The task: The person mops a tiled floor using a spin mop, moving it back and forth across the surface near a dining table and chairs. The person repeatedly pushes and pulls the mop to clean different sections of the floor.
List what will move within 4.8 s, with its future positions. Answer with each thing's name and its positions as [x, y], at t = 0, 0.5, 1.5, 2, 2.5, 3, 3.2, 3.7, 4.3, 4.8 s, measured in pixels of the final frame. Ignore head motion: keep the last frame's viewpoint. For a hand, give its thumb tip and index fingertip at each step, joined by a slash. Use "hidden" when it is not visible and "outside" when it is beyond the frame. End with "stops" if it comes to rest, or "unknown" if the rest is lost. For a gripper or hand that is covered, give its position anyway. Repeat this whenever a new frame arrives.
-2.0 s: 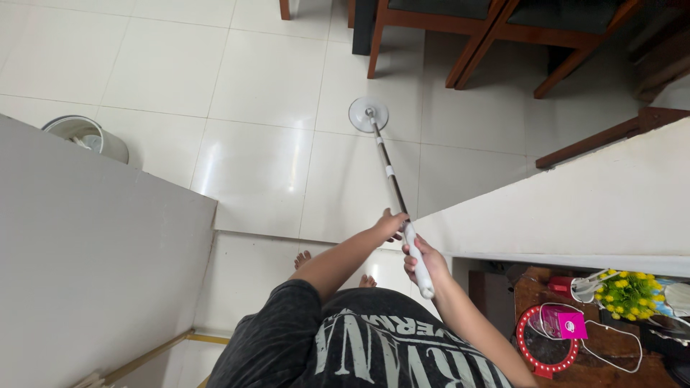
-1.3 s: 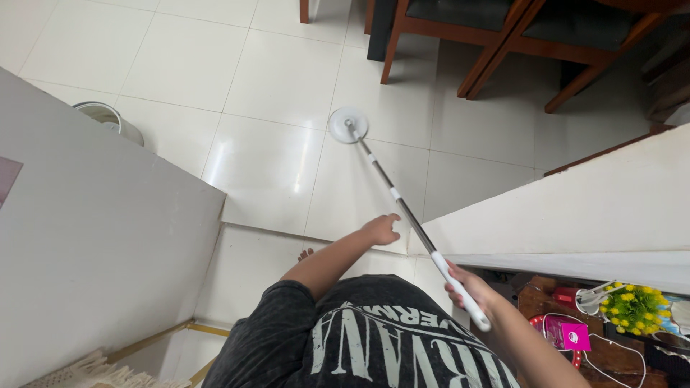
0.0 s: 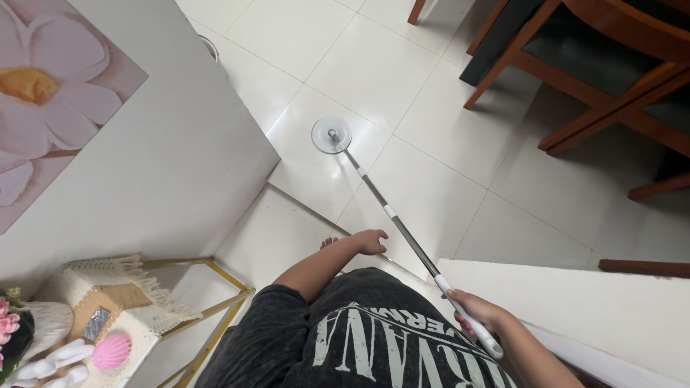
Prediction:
spin mop with round white head and metal pole: [389, 211] [326, 144] [397, 162] [420, 170] [388, 190] [375, 214] [370, 210] [363, 201] [335, 200] [395, 222]
left hand: [383, 252]/[386, 237] [351, 207]/[337, 200] [415, 220]/[410, 228] [444, 234]/[439, 233] [438, 250]/[424, 245] [441, 259]/[419, 249] [436, 243]/[415, 236] [449, 232]/[435, 229] [406, 225]/[399, 228] [484, 251]/[476, 244]
right hand: [450, 291]/[441, 300] [362, 204]/[357, 212] [407, 229]/[402, 233] [425, 268]/[427, 247] [447, 298]/[439, 267] [507, 286]/[473, 261] [516, 312]/[498, 306] [577, 258]/[559, 270] [489, 254]/[485, 269] [657, 277]/[642, 293]

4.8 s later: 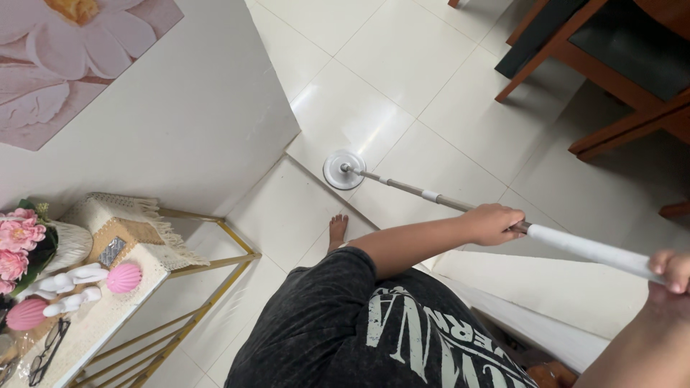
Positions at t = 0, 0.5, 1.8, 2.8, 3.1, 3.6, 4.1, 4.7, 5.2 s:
spin mop with round white head and metal pole: [430, 196] [394, 196] [424, 203] [434, 225] [400, 186] [350, 141] [348, 148] [375, 214] [400, 165]
left hand: [522, 235]/[514, 228] [466, 237]/[462, 231] [482, 270]/[481, 262] [489, 296]/[488, 290] [434, 253]/[431, 245] [336, 190]/[350, 140] [394, 234]/[377, 228] [377, 375]/[364, 364] [392, 242]/[392, 237]
right hand: outside/[687, 294] [618, 269]/[595, 280] [612, 382]/[599, 382] outside [488, 346]/[486, 347] [344, 195]/[344, 192] [357, 198]/[361, 190] [354, 290]/[364, 298] [383, 215]/[384, 202]

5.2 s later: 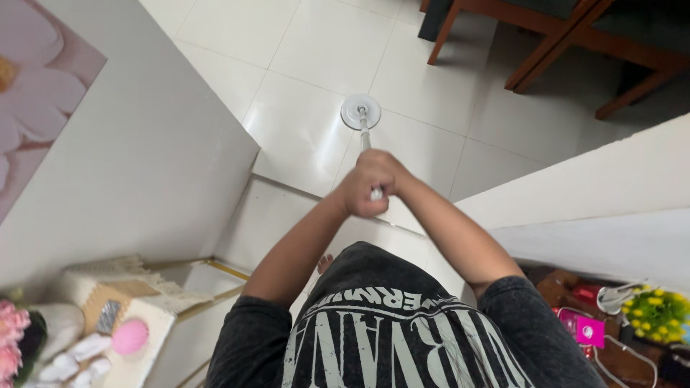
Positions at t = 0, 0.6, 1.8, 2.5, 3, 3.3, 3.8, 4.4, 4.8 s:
spin mop with round white head and metal pole: [365, 135] [380, 209] [305, 249] [342, 168] [279, 233] [290, 206] [371, 181] [350, 227] [304, 253]
left hand: [380, 201]/[378, 197] [379, 352]/[373, 347] outside [295, 274]/[299, 269] outside [188, 346]/[201, 338] [282, 267]/[289, 264] [219, 336]/[226, 340] outside
right hand: [367, 188]/[363, 176] [369, 263]/[364, 256] [279, 306]/[280, 303] [330, 217]/[329, 215] [258, 303]/[256, 299] [260, 262]/[260, 259] [337, 222]/[338, 220] [302, 274]/[305, 270] [265, 320]/[266, 315]

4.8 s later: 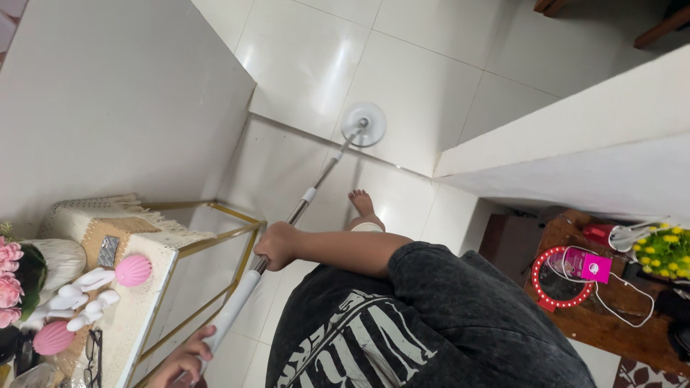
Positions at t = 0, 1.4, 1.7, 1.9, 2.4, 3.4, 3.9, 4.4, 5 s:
spin mop with round white head and metal pole: [309, 195] [377, 184] [392, 157] [402, 136] [414, 115] [256, 159] [275, 108] [388, 93] [379, 122]
left hand: [184, 360]/[194, 360] [262, 338]/[269, 324] [293, 281]/[296, 278] [312, 233]/[315, 238] [322, 177]/[323, 182] [233, 333]/[236, 333] [306, 233]/[303, 229] [375, 212]/[371, 206] [354, 262]/[349, 256]
right hand: [271, 261]/[272, 255] [326, 227]/[336, 226] [344, 201]/[349, 200] [357, 179]/[361, 177] [371, 151]/[367, 139] [258, 229]/[251, 226] [292, 168]/[289, 165] [376, 147]/[373, 145] [355, 181]/[354, 174]

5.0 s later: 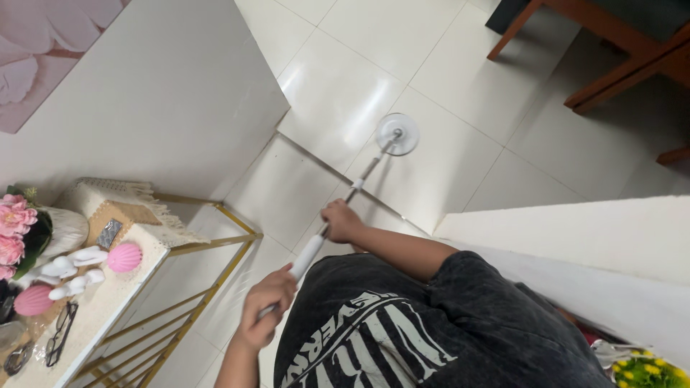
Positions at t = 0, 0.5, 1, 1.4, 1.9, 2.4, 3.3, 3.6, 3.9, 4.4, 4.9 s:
spin mop with round white head and metal pole: [358, 184] [322, 232] [338, 273] [300, 273] [252, 247] [259, 219] [355, 219] [323, 225] [261, 217] [230, 221] [263, 252]
left hand: [277, 320]/[276, 311] outside outside outside outside [127, 369]/[145, 363] [233, 301]/[238, 301] [190, 334]/[195, 335] [142, 382]/[151, 376] outside/[134, 381] outside
right hand: [329, 231]/[329, 224] [296, 280]/[295, 276] [299, 298]/[299, 293] [261, 314]/[262, 306] [237, 292]/[232, 286] [234, 262]/[233, 255] [324, 243]/[326, 241] [293, 254]/[287, 254] [244, 260]/[238, 262] [223, 262]/[219, 263] [239, 289]/[235, 287]

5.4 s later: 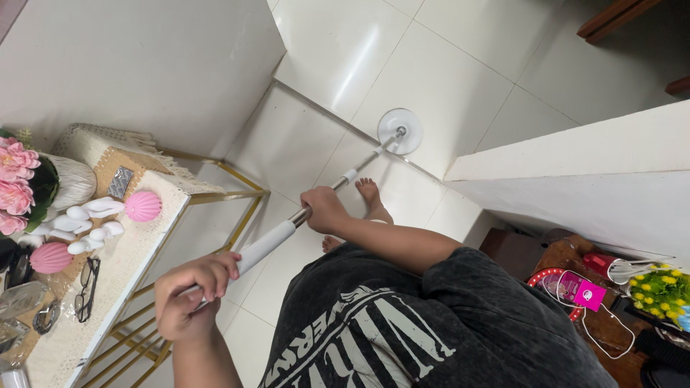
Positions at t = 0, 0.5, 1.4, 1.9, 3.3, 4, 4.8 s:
spin mop with round white head and metal pole: [350, 176] [395, 168] [450, 138] [473, 93] [340, 59] [339, 9] outside
left hand: [195, 304]/[208, 299] [263, 267]/[270, 266] [348, 207]/[350, 209] [378, 134]/[385, 126] [282, 163]/[271, 162] [328, 137]/[309, 121] outside
right hand: [309, 210]/[309, 210] [348, 200]/[348, 198] [397, 167]/[401, 166] [427, 121]/[432, 107] [303, 109]/[302, 112] [335, 100]/[327, 113] [385, 29]/[380, 1]

